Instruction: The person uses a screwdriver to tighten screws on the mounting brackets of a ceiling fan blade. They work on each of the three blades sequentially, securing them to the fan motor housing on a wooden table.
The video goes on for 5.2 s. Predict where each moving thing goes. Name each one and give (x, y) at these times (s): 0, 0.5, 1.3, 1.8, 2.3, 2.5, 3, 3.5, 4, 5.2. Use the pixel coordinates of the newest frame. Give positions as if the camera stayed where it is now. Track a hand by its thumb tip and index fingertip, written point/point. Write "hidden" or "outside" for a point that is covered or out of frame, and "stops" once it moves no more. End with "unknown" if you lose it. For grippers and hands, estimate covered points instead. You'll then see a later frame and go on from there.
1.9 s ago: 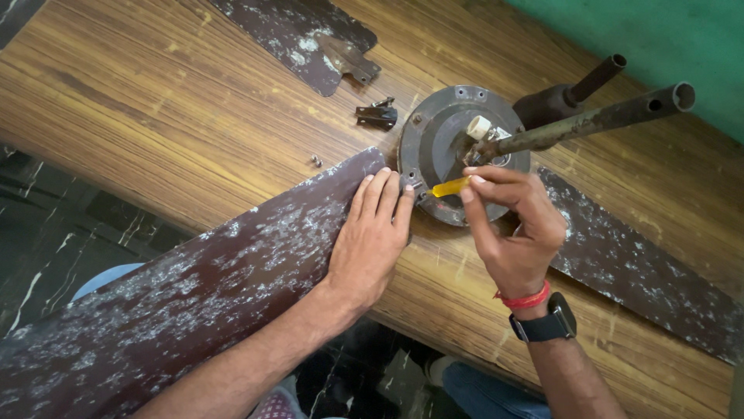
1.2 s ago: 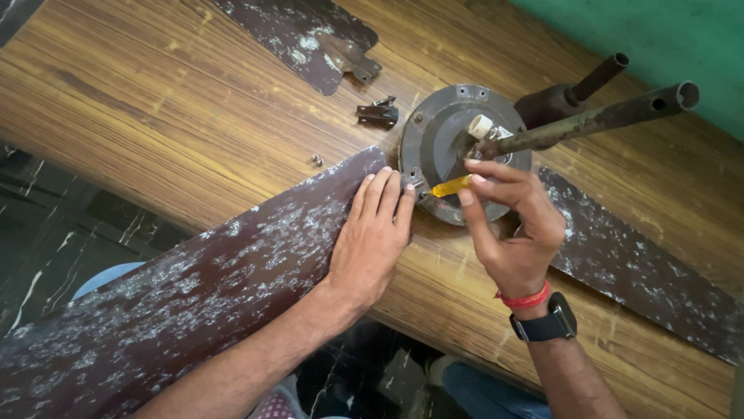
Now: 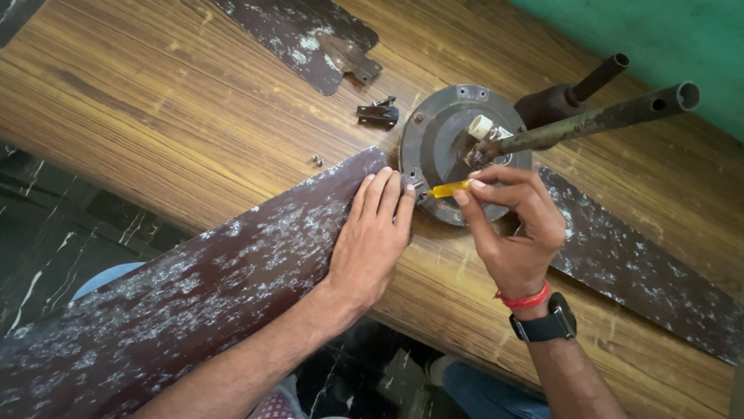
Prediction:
right hand: (463, 192)/(478, 191) (464, 193)/(477, 191) (462, 190)/(476, 189) (462, 189)/(476, 190) (462, 192)/(475, 190) (464, 188)/(474, 186) (461, 190)/(475, 181) (459, 191)/(471, 177) (455, 192)/(471, 185) (455, 193)/(476, 177)

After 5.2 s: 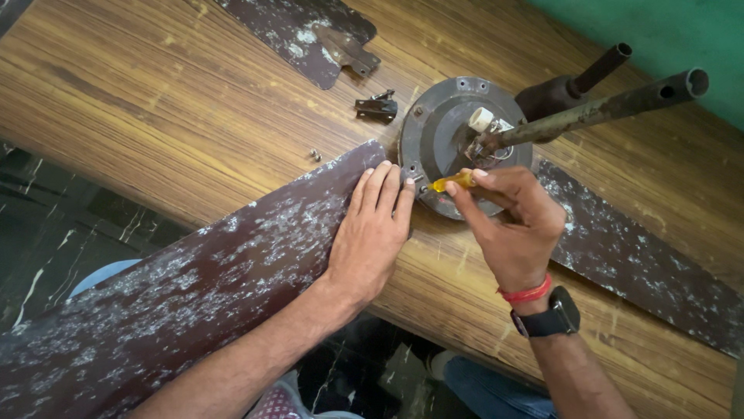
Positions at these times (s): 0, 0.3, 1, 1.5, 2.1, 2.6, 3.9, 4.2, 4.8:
yellow screwdriver: (451, 182) (454, 183) (455, 184) (453, 184) (452, 188) (451, 187) (454, 190) (473, 185) (511, 188)
speckled brown fan blade: (174, 315) (174, 315) (175, 314) (175, 315) (174, 316) (172, 314) (170, 312) (172, 294) (205, 256)
left hand: (383, 225)/(406, 176) (382, 229)/(405, 178) (388, 224)/(406, 176) (387, 225)/(406, 176) (382, 225)/(406, 177) (386, 223)/(406, 175) (385, 223)/(406, 178) (395, 244)/(410, 180) (335, 137)/(344, 75)
right hand: (456, 189)/(477, 172) (453, 188)/(480, 181) (456, 193)/(483, 180) (453, 197)/(481, 182) (454, 197)/(469, 177) (450, 201)/(468, 177) (455, 201)/(479, 179) (482, 193)/(507, 172) (527, 189)/(548, 168)

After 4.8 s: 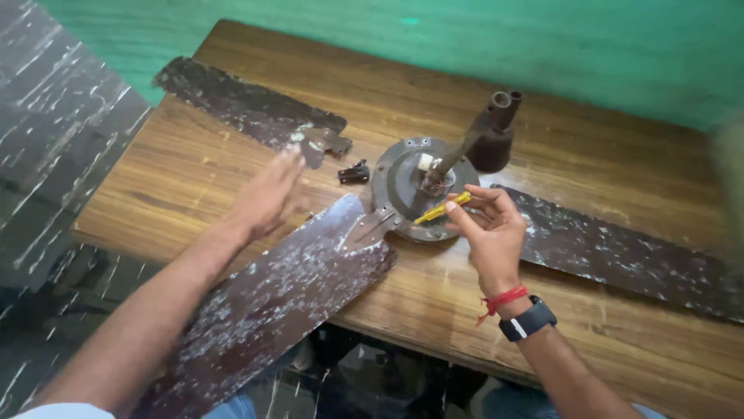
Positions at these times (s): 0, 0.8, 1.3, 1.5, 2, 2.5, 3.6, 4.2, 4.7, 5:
yellow screwdriver: (442, 209) (439, 210) (436, 210) (437, 211) (438, 213) (449, 222) (431, 295) (453, 279) (451, 281) (437, 290)
small metal screw: hidden hidden hidden hidden hidden hidden (398, 297) (386, 306) stops
left hand: (307, 202)/(304, 156) (315, 247)/(332, 220) (298, 234)/(315, 221) (302, 227)/(319, 215) (305, 213)/(308, 208) (356, 204)/(360, 190) (383, 304)/(394, 292) (377, 303)/(387, 296) stops
right hand: (452, 207)/(466, 187) (448, 207)/(460, 191) (446, 206)/(457, 189) (446, 208)/(457, 192) (449, 208)/(459, 192) (443, 224)/(435, 222) (405, 298)/(393, 279) (438, 281)/(437, 272) (442, 285)/(435, 267) (410, 293)/(406, 277)

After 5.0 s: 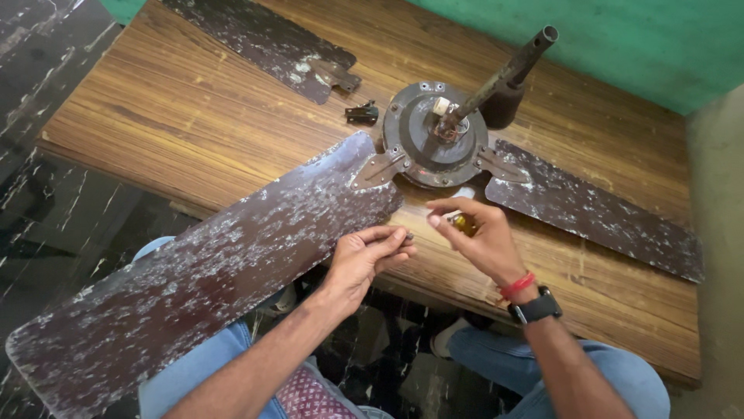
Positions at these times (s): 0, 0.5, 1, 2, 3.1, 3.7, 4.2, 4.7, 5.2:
yellow screwdriver: (460, 222) (444, 230) (441, 155) (431, 149) (430, 148) (447, 138) (441, 129) (433, 125) (429, 127)
speckled brown fan blade: (214, 264) (214, 264) (225, 270) stops
small metal screw: (410, 236) (405, 234) (413, 148) (403, 143) stops
left hand: (397, 233)/(407, 233) (394, 228)/(407, 229) (383, 227)/(391, 234) (375, 226)/(392, 239) stops
right hand: (435, 224)/(430, 209) (414, 235)/(411, 222) (421, 153)/(418, 144) (411, 148)/(409, 137) (405, 149)/(411, 130) (456, 124)/(454, 98) (453, 122)/(453, 92) (440, 123)/(454, 99) (434, 127)/(444, 102)

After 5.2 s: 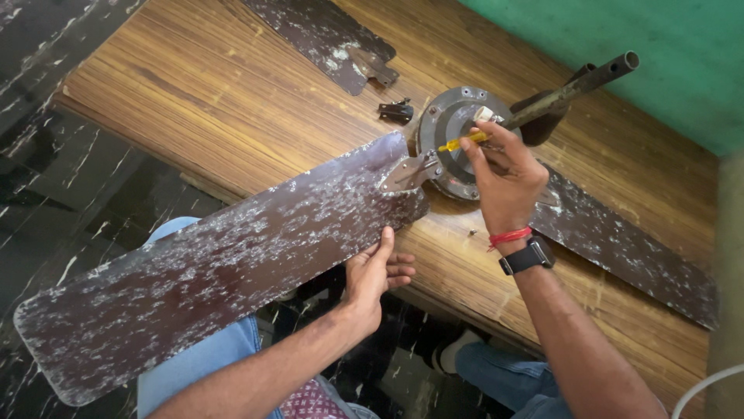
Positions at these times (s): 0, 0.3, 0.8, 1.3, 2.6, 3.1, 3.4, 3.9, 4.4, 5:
speckled brown fan blade: (227, 257) (226, 257) (227, 258) (224, 257) (222, 258) (222, 256) (222, 257) (222, 256) (222, 256) (214, 245)
left hand: (389, 233)/(402, 244) (389, 234)/(403, 245) (388, 233)/(402, 244) (388, 232)/(402, 246) (386, 233)/(401, 244) (387, 233)/(401, 244) (387, 234)/(401, 245) (387, 234)/(401, 244) (383, 230)/(393, 239) (381, 222)/(391, 231)
right hand: (467, 143)/(481, 120) (466, 144)/(480, 120) (470, 142)/(474, 116) (471, 141)/(474, 129) stops

